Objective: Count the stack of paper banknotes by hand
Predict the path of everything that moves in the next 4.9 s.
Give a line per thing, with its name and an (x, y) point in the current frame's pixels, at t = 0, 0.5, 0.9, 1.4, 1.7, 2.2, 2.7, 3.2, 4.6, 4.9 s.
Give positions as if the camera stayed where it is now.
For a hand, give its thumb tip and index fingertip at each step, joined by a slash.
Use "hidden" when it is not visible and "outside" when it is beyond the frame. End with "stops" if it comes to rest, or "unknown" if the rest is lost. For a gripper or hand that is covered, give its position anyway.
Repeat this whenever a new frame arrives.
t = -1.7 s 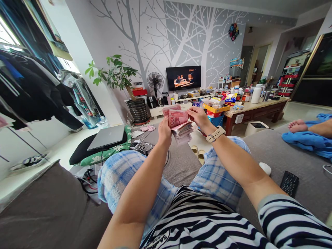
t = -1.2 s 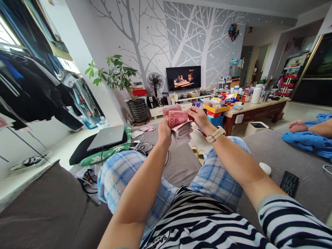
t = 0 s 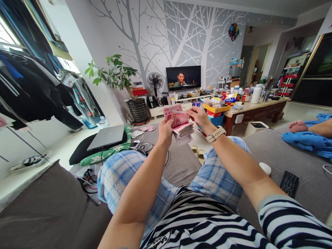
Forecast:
left hand: (174, 118)/(174, 118) (167, 116)/(172, 118) (168, 116)/(172, 119) (168, 116)/(172, 119) (169, 116)/(172, 119) (169, 115)/(172, 117) (175, 118)/(175, 118) (168, 116)/(172, 118) (175, 118)/(176, 117) (170, 116)/(175, 118)

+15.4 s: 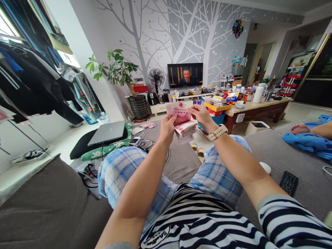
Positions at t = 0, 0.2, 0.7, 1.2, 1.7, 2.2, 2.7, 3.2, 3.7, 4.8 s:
left hand: (178, 116)/(178, 115) (174, 114)/(177, 114) (170, 113)/(175, 115) (169, 114)/(174, 115) (173, 114)/(177, 115) (177, 116)/(178, 114) (170, 114)/(174, 115) (172, 116)/(176, 118) (172, 115)/(176, 117) (177, 116)/(179, 113)

